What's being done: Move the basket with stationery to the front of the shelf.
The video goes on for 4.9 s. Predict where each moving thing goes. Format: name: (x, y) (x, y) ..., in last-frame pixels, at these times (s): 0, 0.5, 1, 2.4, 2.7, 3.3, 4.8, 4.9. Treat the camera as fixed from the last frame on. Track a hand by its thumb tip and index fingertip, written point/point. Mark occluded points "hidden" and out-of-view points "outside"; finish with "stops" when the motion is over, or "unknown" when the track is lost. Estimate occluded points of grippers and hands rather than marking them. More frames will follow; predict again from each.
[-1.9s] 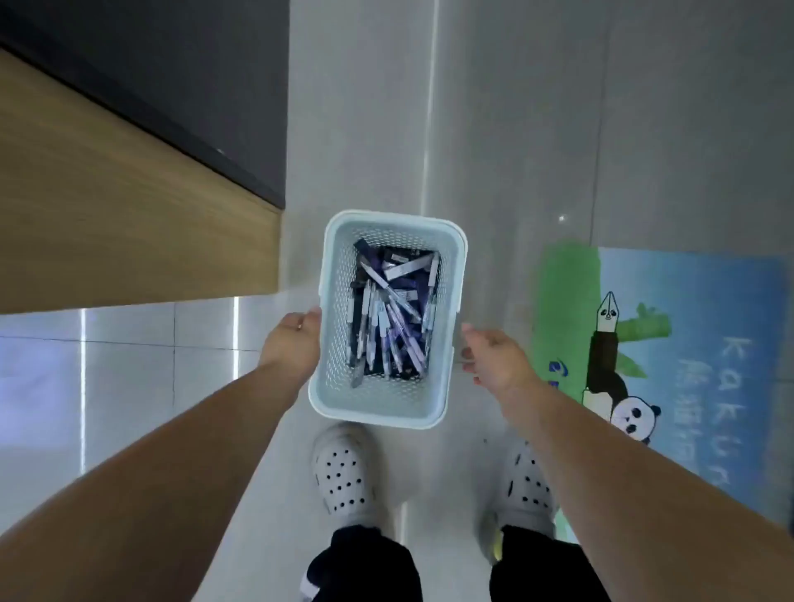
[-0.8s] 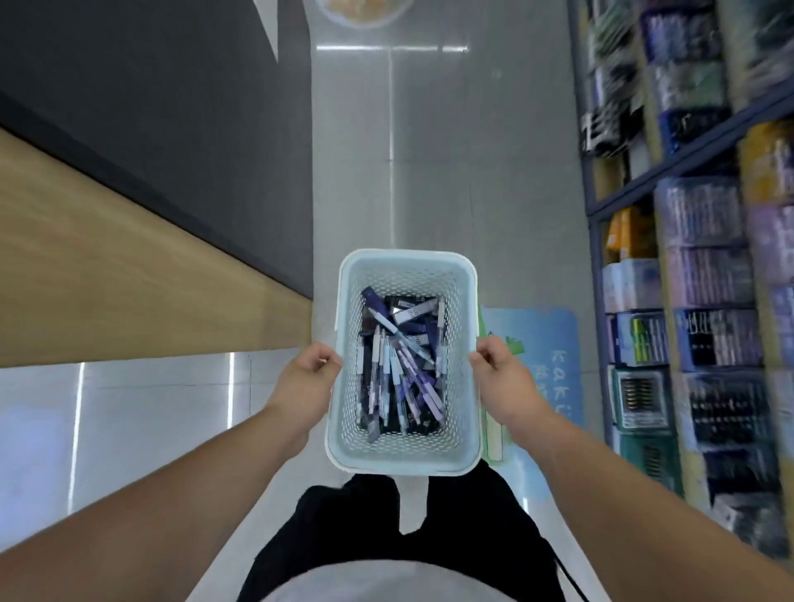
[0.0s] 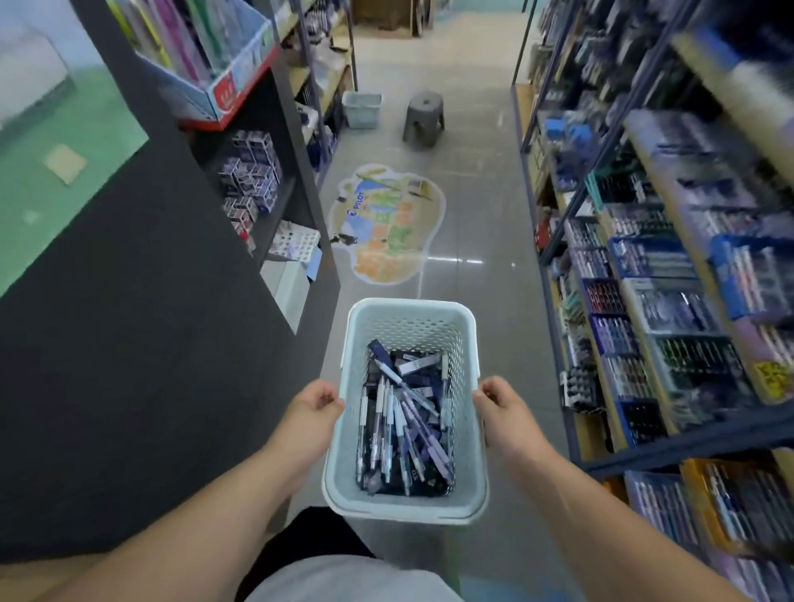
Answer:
pale green plastic basket: (407, 410) (422, 229) (426, 118) outside outside outside (362, 118) (362, 121)
handful of pastel mechanical pencils: (403, 428) (417, 242) (425, 129) (395, 4) outside outside (365, 120) (364, 123)
left hand: (342, 399)/(341, 413) (379, 212)/(380, 219) (394, 108)/(397, 110) outside outside outside (361, 123)/(361, 126) (360, 125)/(359, 129)
right hand: (476, 390)/(474, 404) (471, 216)/(468, 226) (462, 110)/(461, 115) outside outside outside (363, 106)/(364, 106) (363, 108)/(363, 110)

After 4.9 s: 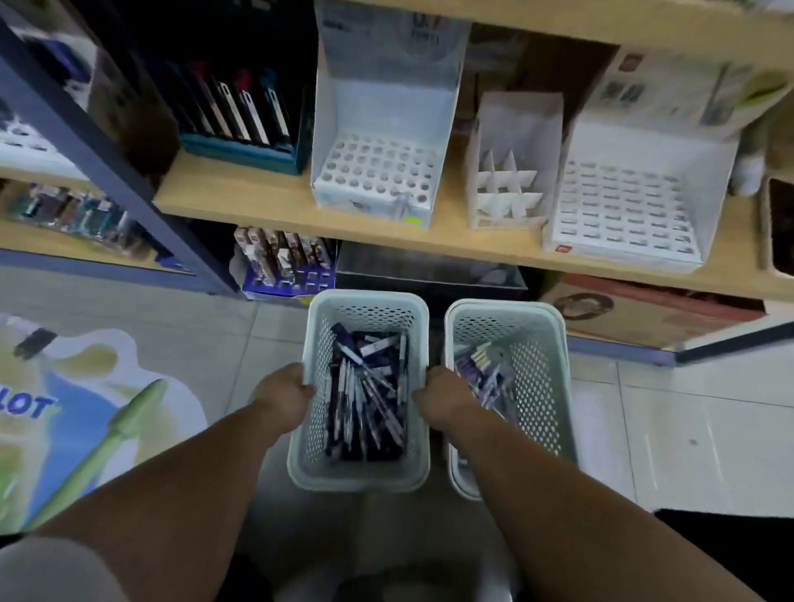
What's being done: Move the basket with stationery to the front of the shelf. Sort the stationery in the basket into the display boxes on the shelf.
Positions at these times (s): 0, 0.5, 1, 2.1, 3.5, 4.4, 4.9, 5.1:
handful of pastel mechanical pencils: (363, 400) (360, 401) (351, 402) (353, 406) (509, 397) (471, 432) hidden hidden
left hand: (311, 382)/(306, 380) (312, 378)/(296, 395) (301, 382)/(300, 397) (301, 381)/(301, 399) (441, 368)/(434, 364) (310, 360)/(304, 366) (307, 365)/(312, 371) (308, 368)/(313, 370)
right hand: (421, 393)/(426, 394) (428, 387)/(425, 381) (352, 387)/(369, 379) (341, 383)/(351, 379) (503, 373)/(505, 380) (455, 348)/(462, 341) (371, 391)/(391, 386) (378, 382)/(388, 383)

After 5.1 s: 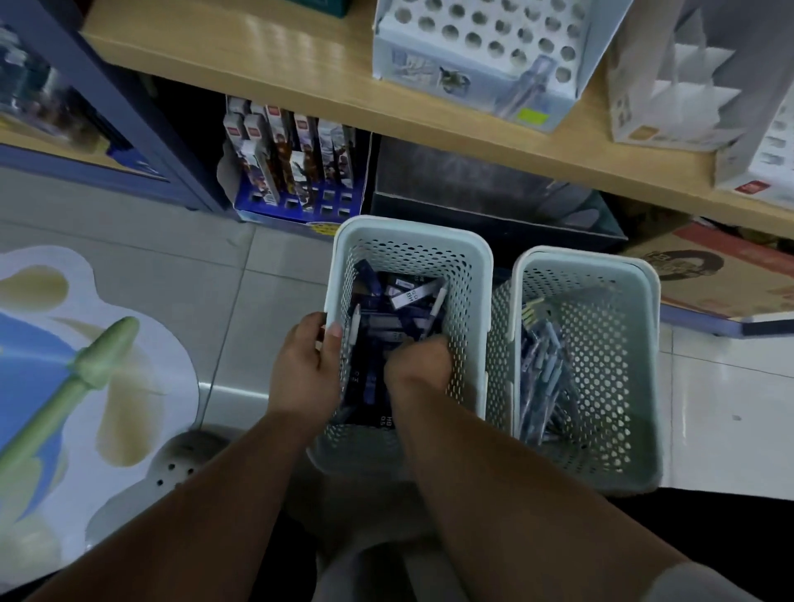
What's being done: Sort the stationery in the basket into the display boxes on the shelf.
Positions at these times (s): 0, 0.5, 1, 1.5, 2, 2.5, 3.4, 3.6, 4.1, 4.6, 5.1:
few white mechanical pencils: (433, 317) (416, 317) (374, 335) (373, 332) (372, 346) (371, 342) (588, 297) (621, 365) (521, 355) hidden hidden
left hand: (333, 324)/(336, 325) (334, 325)/(339, 333) (331, 325)/(340, 328) (333, 325)/(342, 327) (334, 323)/(339, 331) (334, 325)/(341, 330) (355, 326)/(326, 307) (472, 351)/(446, 331) (536, 370)/(513, 327) (524, 355)/(504, 312) (521, 354)/(503, 311)
right hand: (413, 342)/(421, 342) (405, 333)/(398, 342) (350, 319)/(345, 321) (348, 328)/(349, 339) (343, 331)/(339, 329) (343, 342)/(339, 347) (573, 297)/(585, 316) (612, 348)/(628, 372) (541, 371)/(533, 365) (536, 346)/(557, 326) (523, 345)/(519, 360)

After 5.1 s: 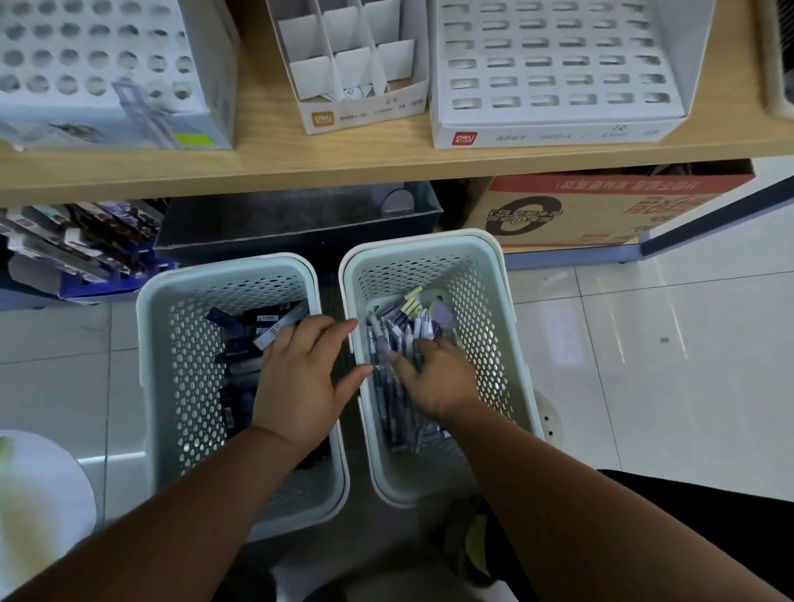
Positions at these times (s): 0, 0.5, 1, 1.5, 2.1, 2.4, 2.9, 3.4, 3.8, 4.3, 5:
bunch of purple and yellow lead cases: (416, 310) (416, 310) (414, 301) (404, 302) (404, 300) (405, 299) (406, 300) (406, 297) (407, 315) (409, 338) (432, 289)
right hand: (391, 346)/(410, 356) (423, 310)/(428, 336) (391, 287)/(415, 313) (393, 299)/(416, 315) (390, 295)/(410, 303) (389, 288)/(410, 287) (384, 299)/(399, 298) (398, 314)/(403, 307) (396, 338)/(397, 325) (405, 357)/(401, 343) (429, 298)/(426, 283)

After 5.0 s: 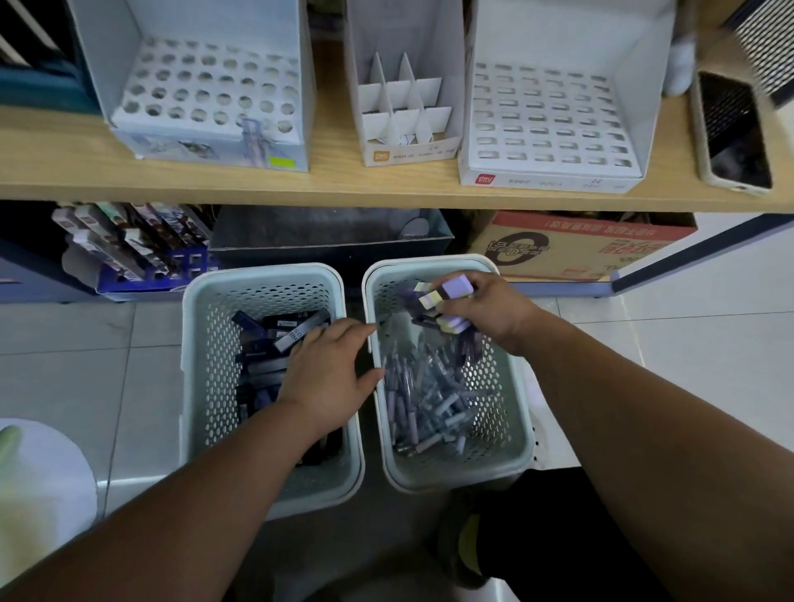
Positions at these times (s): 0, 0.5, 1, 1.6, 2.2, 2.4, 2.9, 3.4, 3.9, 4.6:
bunch of purple and yellow lead cases: (442, 302) (363, 331) (262, 373) (258, 387) stops
left hand: (384, 364)/(372, 318) (350, 375)/(345, 325) (193, 378)/(192, 366) (196, 371)/(186, 352) (371, 375)/(348, 354) (388, 387)/(359, 354) (385, 391)/(359, 340) (384, 393)/(359, 342) (382, 388)/(364, 344) (376, 389)/(346, 302)
right hand: (440, 307)/(437, 295) (363, 344)/(350, 333) (253, 390)/(248, 379) (243, 353)/(273, 337) (434, 351)/(440, 346) (428, 406)/(443, 364) (442, 382)/(439, 366) (404, 392)/(434, 373) (392, 386)/(431, 377) (391, 383)/(420, 394)

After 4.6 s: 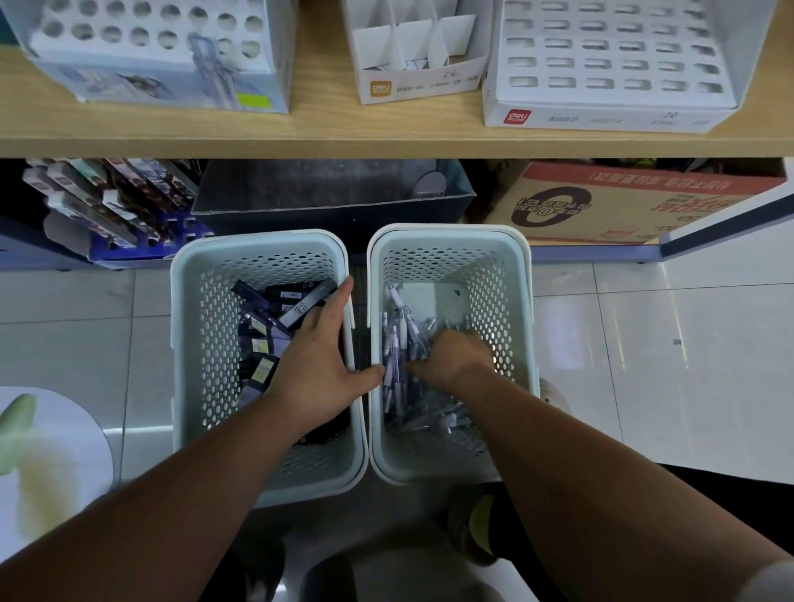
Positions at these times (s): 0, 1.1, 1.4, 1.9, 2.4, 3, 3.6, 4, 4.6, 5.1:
bunch of light blue mechanical pencils: (428, 348) (431, 345) (445, 343) (457, 339) (429, 316) (420, 327) (488, 150) (348, 95) (387, 157) (413, 140)
lilac mechanical pencil: hidden hidden (436, 307) (436, 288) (370, 255) (131, 189) outside outside outside outside
left hand: (384, 370)/(349, 273) (384, 370)/(349, 273) (384, 371)/(349, 273) (386, 363)/(348, 276) (381, 246)/(396, 244) (60, 96)/(148, 141) outside outside (18, 61)/(63, 78) outside/(5, 144)
right hand: (402, 359)/(434, 371) (404, 361)/(433, 359) (420, 347)/(446, 336) (436, 368)/(441, 355) (415, 347)/(412, 338) (398, 394)/(399, 391) (405, 168)/(405, 159) (290, 119)/(281, 110) (324, 149)/(327, 132) (331, 131)/(350, 108)

